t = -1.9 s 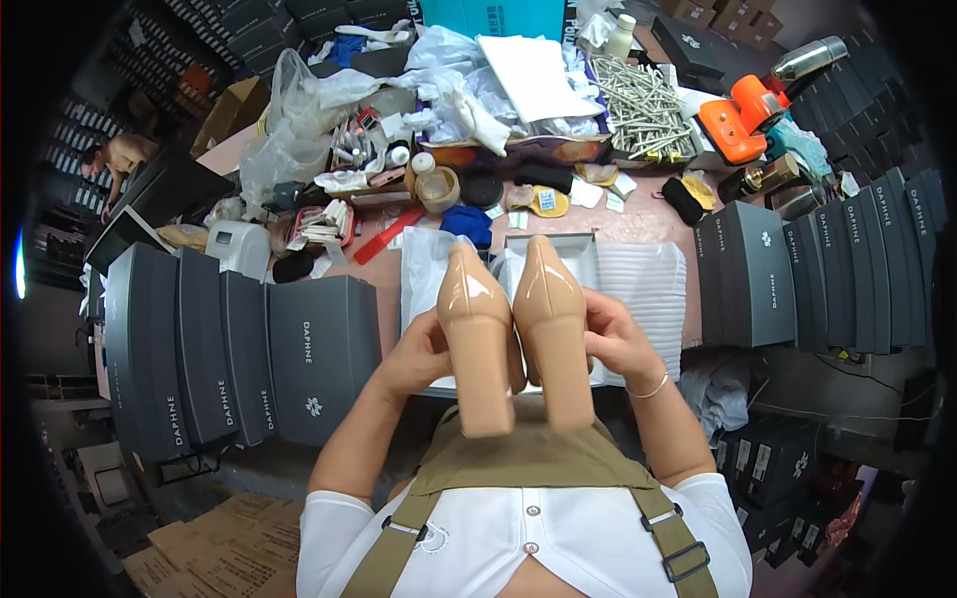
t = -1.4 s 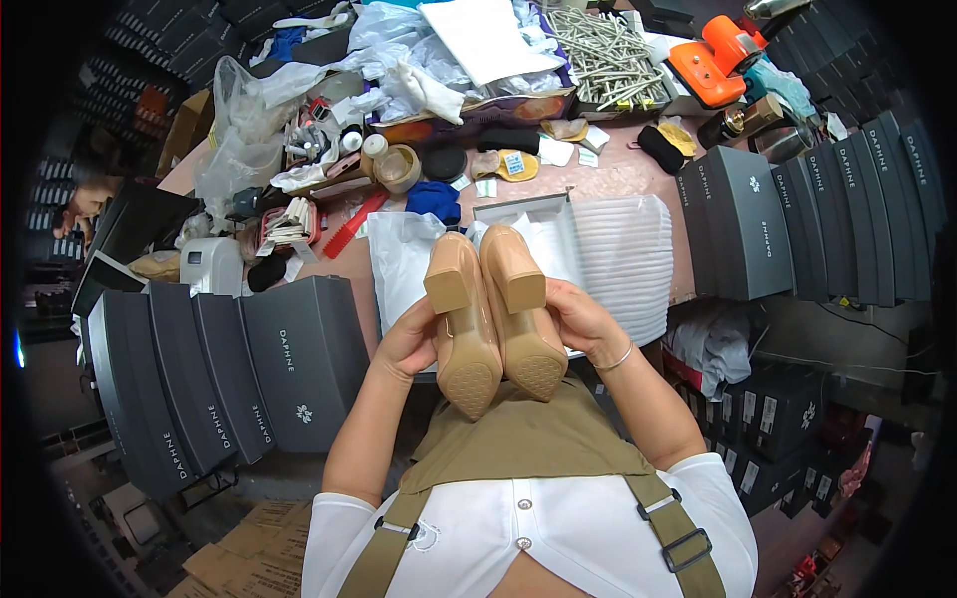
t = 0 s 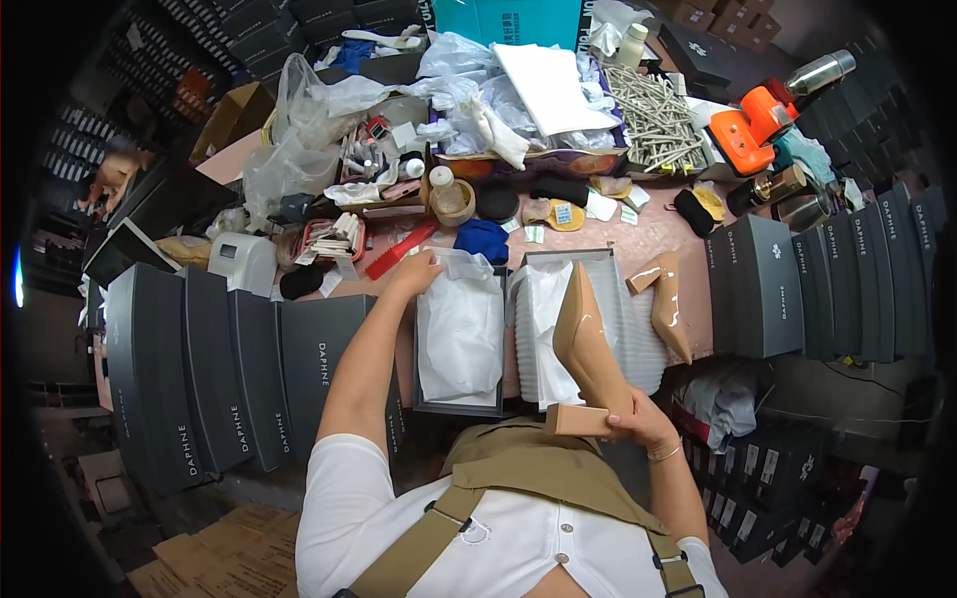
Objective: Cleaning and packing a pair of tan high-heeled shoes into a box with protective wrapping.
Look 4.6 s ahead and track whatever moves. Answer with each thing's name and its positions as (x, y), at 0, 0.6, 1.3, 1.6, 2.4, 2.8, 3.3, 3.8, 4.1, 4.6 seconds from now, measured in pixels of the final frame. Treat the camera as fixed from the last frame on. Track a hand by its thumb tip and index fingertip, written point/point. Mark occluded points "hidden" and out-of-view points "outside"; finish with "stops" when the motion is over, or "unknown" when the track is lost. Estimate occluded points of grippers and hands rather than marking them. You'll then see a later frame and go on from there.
tan high-heeled shoe: (589, 356) (550, 440) (559, 445) (598, 408) (651, 325) (706, 338) hidden hidden hidden hidden
tan high-heeled shoe: (664, 303) (664, 303) (664, 303) (664, 303) (664, 303) (664, 303) (664, 303) (669, 291) (656, 364) (645, 339)
white translucent shoe bag: (459, 326) (480, 383) (541, 399) (581, 358) (656, 310) (703, 331) (716, 279) stops
white translucent shoe bag: (543, 321) (543, 321) (543, 321) (543, 321) (543, 321) (543, 321) (563, 330) (578, 307) stops
left hand: (445, 266)/(437, 264) (472, 417)/(463, 411) (514, 447)/(509, 442) (549, 422)/(550, 417) (629, 270)/(620, 267) (717, 295)/(710, 297) (557, 317)/(542, 300) (593, 307)/(585, 301) (633, 321)/(647, 321) (615, 336)/(593, 282)
right hand: (610, 419)/(595, 387) (596, 445)/(554, 428) (587, 451)/(555, 423) (600, 402)/(576, 386) (661, 358)/(662, 338) (725, 339)/(731, 332) (730, 240)/(739, 231) (673, 321)/(673, 309) (676, 352)/(671, 342) (661, 404)/(659, 360)

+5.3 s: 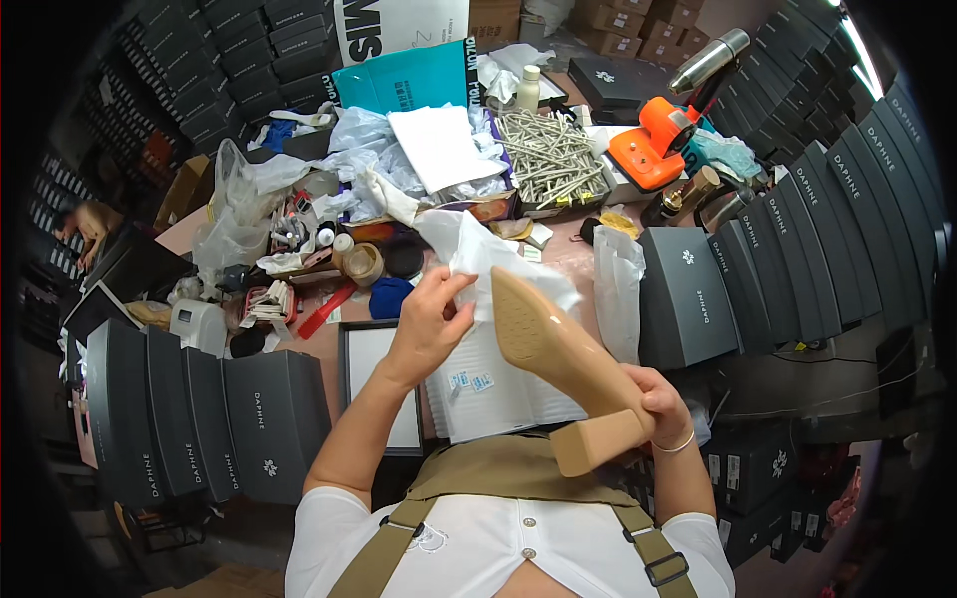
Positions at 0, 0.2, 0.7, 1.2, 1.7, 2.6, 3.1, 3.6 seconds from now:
tan high-heeled shoe: (573, 366) (544, 374) (561, 376) (574, 365) (540, 354) (510, 341) (401, 323) (458, 380)
white translucent shoe bag: (481, 257) (507, 272) (518, 307) (547, 336) (534, 347) (507, 324) (397, 307) (453, 378)
left hand: (470, 305)/(472, 279) (472, 354)/(478, 316) (488, 387)/(511, 339) (520, 424)/(555, 392) (513, 450)/(548, 421) (517, 433)/(522, 425) (406, 350)/(416, 338) (445, 438)/(448, 442)
right hand: (648, 397)/(594, 375) (577, 375)/(554, 359) (614, 379)/(569, 374) (577, 379)/(561, 356) (549, 383)/(548, 352) (508, 391)/(505, 364) (459, 416)/(447, 374) (483, 398)/(479, 376)

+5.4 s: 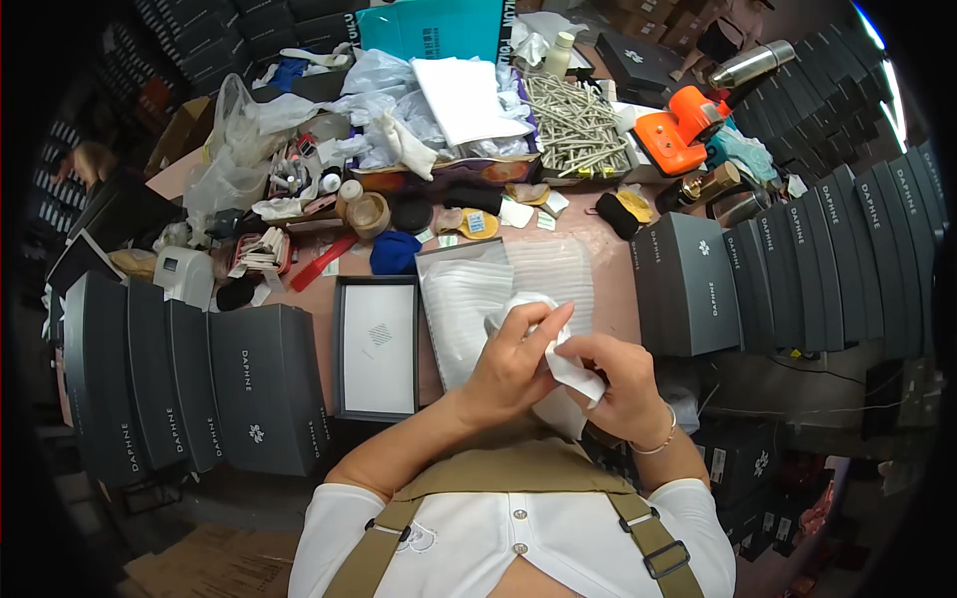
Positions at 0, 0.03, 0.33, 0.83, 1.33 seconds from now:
tan high-heeled shoe: hidden hidden hidden (510, 315) (479, 316)
white translucent shoe bag: (553, 366) (551, 368) (534, 381) (509, 327) (469, 313)
left hand: (563, 367)/(572, 310) (552, 371)/(560, 313) (532, 385)/(533, 343) (462, 310)/(458, 301) (477, 327)/(472, 315)
right hand: (578, 370)/(575, 346) (564, 380)/(560, 357) (523, 387)/(513, 359) (531, 377)/(533, 348) (506, 347)/(515, 323)

